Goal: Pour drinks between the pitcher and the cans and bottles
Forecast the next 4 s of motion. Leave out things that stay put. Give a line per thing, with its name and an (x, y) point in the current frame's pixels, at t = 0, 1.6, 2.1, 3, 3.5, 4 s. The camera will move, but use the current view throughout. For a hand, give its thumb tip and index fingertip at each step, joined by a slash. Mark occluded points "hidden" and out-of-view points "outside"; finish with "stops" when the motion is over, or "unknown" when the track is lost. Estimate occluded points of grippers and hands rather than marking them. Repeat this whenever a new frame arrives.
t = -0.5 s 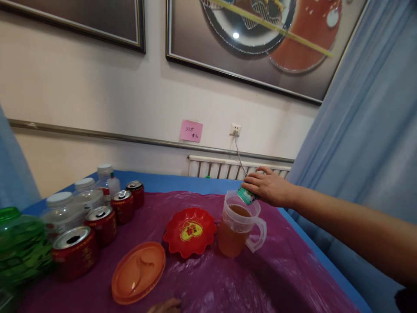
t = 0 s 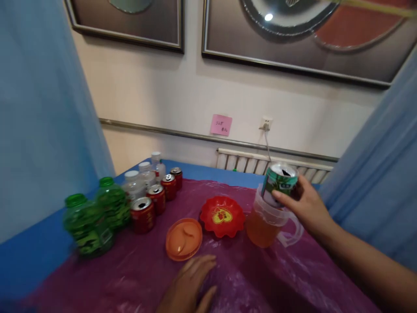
green drink can: (279, 184) (143, 231) stops
orange pitcher lid: (184, 239) (183, 238) (203, 247) (261, 225) (273, 209) (300, 205)
right hand: (270, 192)/(278, 177) (192, 265)/(189, 258) (221, 269)/(215, 272) (281, 251)/(273, 244) (284, 236)/(311, 210) (283, 219)/(329, 203)

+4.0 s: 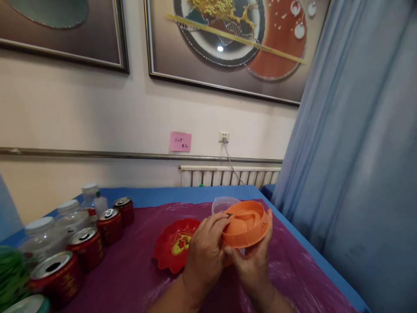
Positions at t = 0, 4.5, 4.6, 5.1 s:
orange pitcher lid: (244, 223) (210, 210) (211, 210) (227, 212)
right hand: (226, 246)/(270, 213) (215, 213)/(221, 197) (218, 212)/(224, 195) (250, 230)/(251, 236)

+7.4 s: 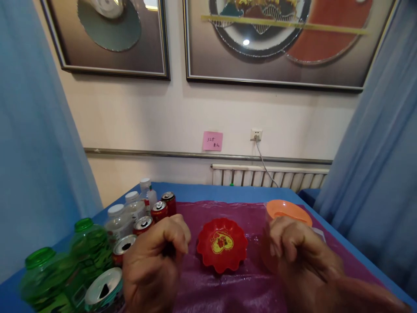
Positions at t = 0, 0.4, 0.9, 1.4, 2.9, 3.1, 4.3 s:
right hand: outside/(292, 267) (334, 261)/(270, 245) (299, 258)/(260, 253) (277, 251)/(269, 261) (257, 194)/(247, 217) (256, 194)/(246, 217) (317, 269)/(305, 296)

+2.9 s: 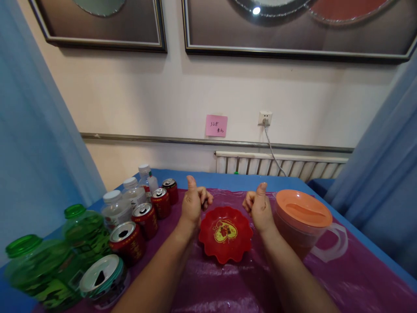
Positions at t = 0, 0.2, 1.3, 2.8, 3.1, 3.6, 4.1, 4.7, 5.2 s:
green drink can: (105, 281) (105, 281) (105, 281) (105, 281) (105, 281) (105, 281) (107, 285) (173, 271) (261, 248)
left hand: (188, 175)/(202, 204) (189, 176)/(202, 204) (227, 182)/(226, 203) outside outside outside/(129, 287) (119, 287)/(93, 271) (184, 284)/(161, 257) (275, 277)/(258, 230)
right hand: (265, 183)/(252, 208) (264, 183)/(251, 208) (340, 275)/(320, 302) (313, 197)/(314, 214) (320, 202)/(315, 214) (274, 271)/(272, 262) (255, 267)/(253, 271) (253, 273)/(249, 268) (251, 269)/(260, 233)

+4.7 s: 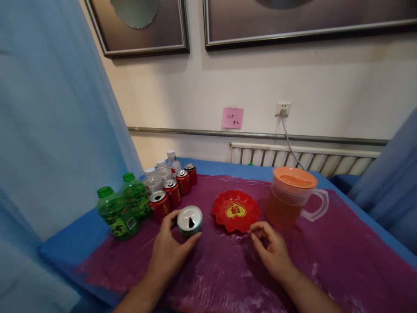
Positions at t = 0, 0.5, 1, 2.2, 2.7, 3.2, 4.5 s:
green drink can: (190, 222) (259, 216) (251, 214) (232, 193) (234, 196) (234, 197) (234, 201)
orange pitcher lid: (295, 178) (295, 178) (295, 178) (295, 178) (295, 178) (290, 175) (264, 174)
clear plastic pitcher: (288, 203) (288, 203) (288, 203) (288, 203) (288, 203) (284, 198) (277, 199)
left hand: (197, 231)/(181, 212) (267, 236)/(258, 202) (248, 231)/(249, 204) (236, 202)/(227, 188) (238, 204)/(230, 189) (238, 205)/(231, 189) (239, 213)/(231, 193)
right hand: (251, 235)/(249, 232) (249, 231)/(260, 206) (245, 233)/(252, 206) (290, 218)/(291, 209) (325, 193)/(317, 198) (317, 183)/(319, 199) (287, 162)/(293, 172)

